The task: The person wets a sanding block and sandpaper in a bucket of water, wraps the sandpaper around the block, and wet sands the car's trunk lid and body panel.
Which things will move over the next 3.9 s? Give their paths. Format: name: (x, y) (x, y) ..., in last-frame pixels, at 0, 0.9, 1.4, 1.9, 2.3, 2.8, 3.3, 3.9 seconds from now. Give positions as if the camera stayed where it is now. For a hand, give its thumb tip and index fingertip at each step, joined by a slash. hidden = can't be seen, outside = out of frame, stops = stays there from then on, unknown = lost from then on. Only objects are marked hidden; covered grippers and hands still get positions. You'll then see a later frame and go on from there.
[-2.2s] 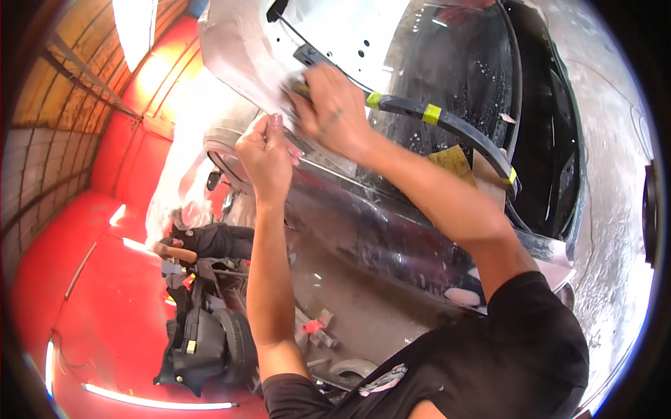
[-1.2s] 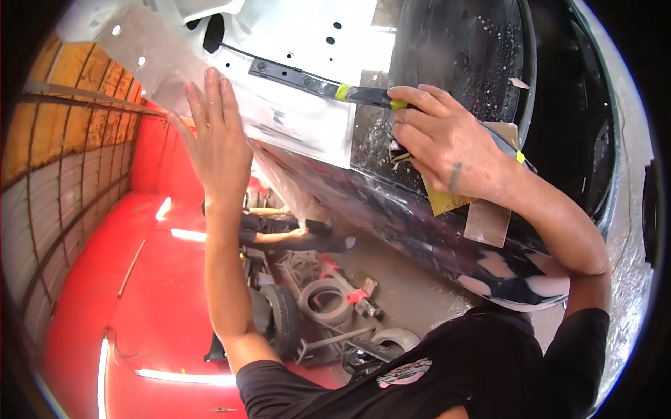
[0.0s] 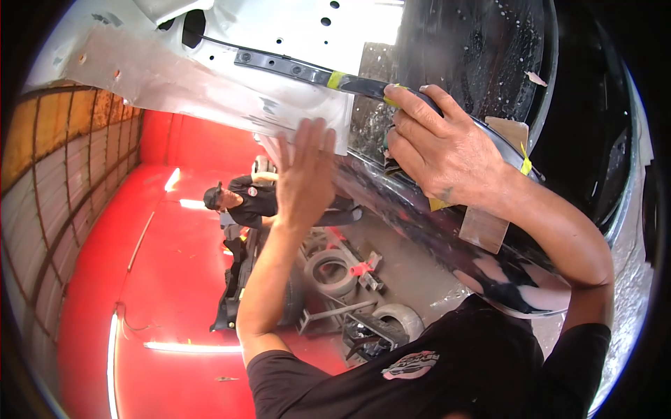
teal and black sanding block: (393, 160) (395, 159) (382, 182) (362, 201) (355, 209) (313, 138) (288, 107) (255, 94)
folded black and yellow sandpaper: (391, 166) (393, 164) (374, 181) (356, 202) (348, 204) (302, 139) (290, 99) (250, 97)
left hand: (320, 167)/(326, 130) (322, 170)/(322, 147) (386, 217)/(376, 181) (362, 220)/(349, 193) (354, 222)/(348, 192) (296, 178)/(293, 153) (279, 136)/(289, 129) (282, 130)/(298, 136)
right hand: (413, 156)/(409, 142) (413, 160)/(402, 142) (392, 193)/(379, 170) (370, 220)/(360, 190) (362, 231)/(349, 206) (324, 155)/(309, 129) (300, 132)/(274, 111) (268, 120)/(240, 105)

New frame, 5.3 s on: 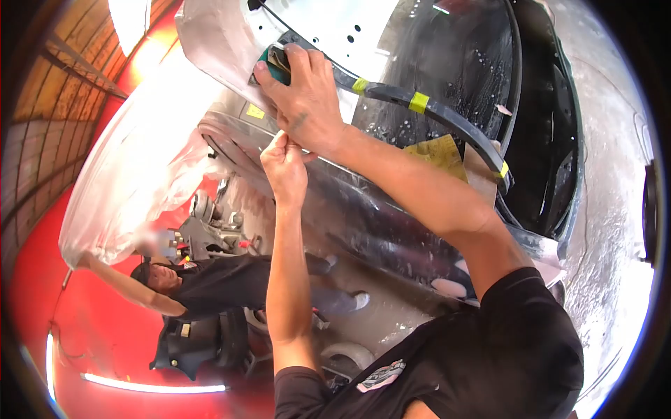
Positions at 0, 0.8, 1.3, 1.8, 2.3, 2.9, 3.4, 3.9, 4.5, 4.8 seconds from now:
teal and black sanding block: (277, 65) (297, 82) (291, 76) (292, 78) (303, 93) (290, 81) (294, 78) (370, 82) (401, 82) (404, 81)
folded black and yellow sandpaper: (278, 58) (300, 76) (294, 70) (295, 71) (308, 88) (294, 76) (297, 72) (376, 74) (409, 67) (412, 67)
left hand: (292, 127)/(307, 128) (293, 133)/(308, 134) (296, 129)/(308, 128) (296, 130)/(307, 129) (295, 127)/(307, 125) (296, 133)/(304, 125) (292, 130)/(308, 130) (256, 111)/(242, 95) (332, 158)/(327, 123) (280, 107)/(275, 74)
right hand: (275, 97)/(260, 68) (293, 116)/(277, 86) (286, 107)/(271, 79) (292, 113)/(276, 85) (300, 113)/(279, 92) (282, 104)/(262, 77) (287, 109)/(271, 84) (370, 115)/(352, 89) (402, 101)/(395, 71) (402, 104)/(398, 72)

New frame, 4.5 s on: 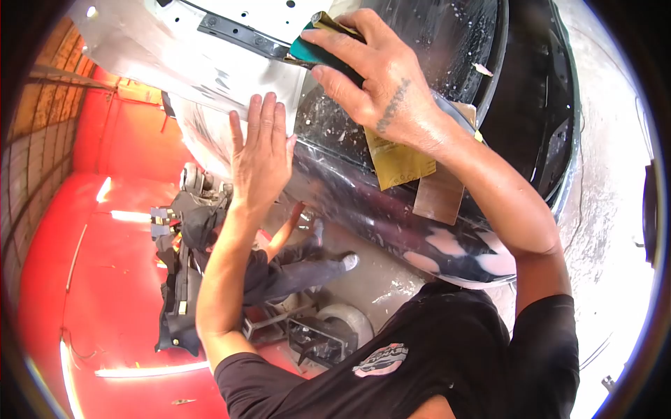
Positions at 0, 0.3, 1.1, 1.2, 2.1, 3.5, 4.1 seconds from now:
teal and black sanding block: (323, 48) (325, 48) (573, 299) (556, 326) (535, 273) (549, 302) (575, 312)
folded black and yellow sandpaper: (331, 29) (334, 28) (573, 294) (556, 323) (534, 271) (549, 301) (575, 310)
left hand: (279, 134)/(269, 98) (215, 92)/(203, 61) (483, 344)/(491, 342) (486, 349)/(491, 347) (524, 261)/(524, 251) (549, 294)/(551, 286) (566, 311)/(581, 305)
right hand: (326, 71)/(313, 37) (326, 74)/(316, 38) (575, 306)/(584, 287) (561, 327)/(564, 318) (535, 269)/(534, 270) (558, 303)/(553, 293) (582, 307)/(581, 299)

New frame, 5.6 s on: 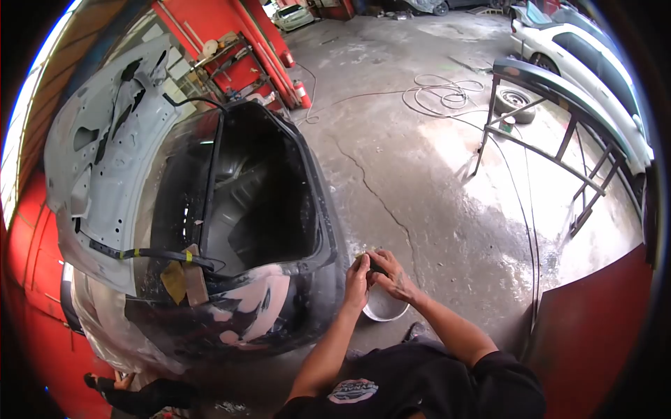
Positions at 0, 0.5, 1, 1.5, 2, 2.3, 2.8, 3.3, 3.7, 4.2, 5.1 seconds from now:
teal and black sanding block: (374, 266) (395, 254) (392, 276) (390, 256) (391, 254) (384, 256) (388, 256) (386, 254) (375, 268) (372, 266) (366, 255)
folded black and yellow sandpaper: (371, 265) (366, 260) (373, 268) (369, 268) (373, 269) (377, 279) (372, 269) (372, 266) (366, 258) (355, 263) (349, 265)
left hand: (363, 255)/(372, 254) (354, 255)/(361, 249) (364, 262)/(367, 258) (363, 260)/(366, 270) (364, 265)/(367, 267) (376, 274)/(373, 273) (366, 268)/(365, 270) (365, 264)/(363, 272) (358, 257)/(357, 266) (347, 262)/(346, 266) (348, 267)/(345, 264)
right hand: (373, 276)/(370, 253) (402, 256)/(396, 241) (390, 263)/(382, 263) (386, 259)/(387, 267) (388, 259)/(391, 265) (384, 268)/(387, 264) (386, 258)/(385, 268) (385, 251)/(384, 261) (374, 263)/(374, 272) (370, 276)/(374, 278) (367, 268)/(362, 262)

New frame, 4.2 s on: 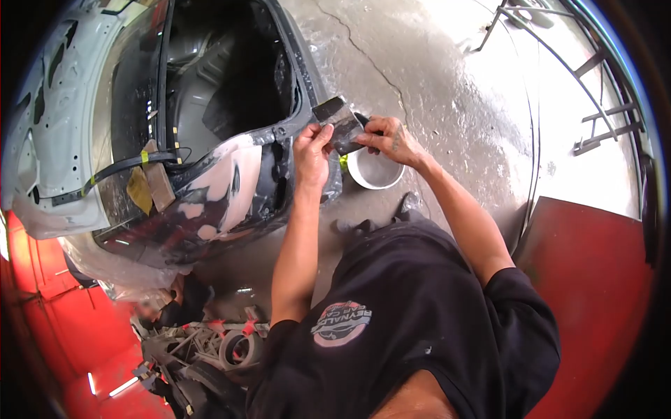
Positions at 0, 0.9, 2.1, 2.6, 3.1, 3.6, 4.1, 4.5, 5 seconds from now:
teal and black sanding block: (362, 127) (353, 113) (308, 138) (307, 137) (275, 146) (182, 186) (145, 236) (142, 250) (103, 233)
folded black and yellow sandpaper: (340, 124) (332, 126) (296, 150) (300, 145) (274, 150) (180, 187) (149, 239) (147, 252) (104, 238)
left hand: (329, 122)/(328, 128) (330, 128)/(327, 125) (283, 151)/(292, 155) (292, 154)/(302, 149) (276, 157)/(271, 139) (188, 204)/(167, 195) (159, 245)/(137, 235) (155, 257)/(128, 249) (115, 254)/(100, 251)
right hand: (359, 139)/(364, 142) (355, 130)/(348, 122) (318, 156)/(306, 126) (318, 156)/(308, 127) (275, 171)/(268, 139) (200, 193)/(187, 185) (157, 253)/(139, 221) (153, 264)/(137, 242) (113, 239)/(95, 225)

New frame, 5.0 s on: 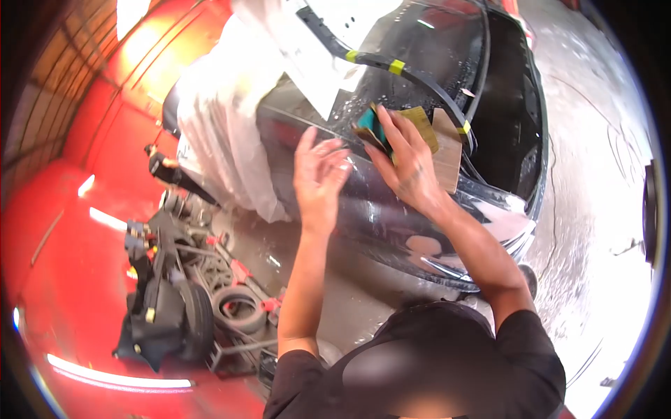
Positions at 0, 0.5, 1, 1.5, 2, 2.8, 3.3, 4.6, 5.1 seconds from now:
teal and black sanding block: (374, 128) (316, 52) (309, 50) (304, 42) (303, 41) (306, 47) (294, 30) (286, 20) (300, 39)
folded black and yellow sandpaper: (366, 132) (309, 52) (303, 49) (299, 41) (298, 40) (300, 46) (289, 28) (281, 19) (294, 38)
left hand: (346, 163)/(313, 131) (310, 101)/(312, 90) (306, 107)/(313, 104) (309, 104)/(315, 103) (307, 107)/(315, 105) (311, 104)/(317, 99) (312, 105)/(318, 102) (312, 101)/(318, 99) (310, 106)/(317, 104)
right hand: (373, 149)/(383, 107) (310, 73)/(305, 48) (306, 75)/(303, 44) (299, 67)/(297, 37) (303, 70)/(299, 42) (302, 71)/(300, 40) (293, 58)/(287, 27) (287, 45)/(281, 15) (298, 64)/(293, 33)

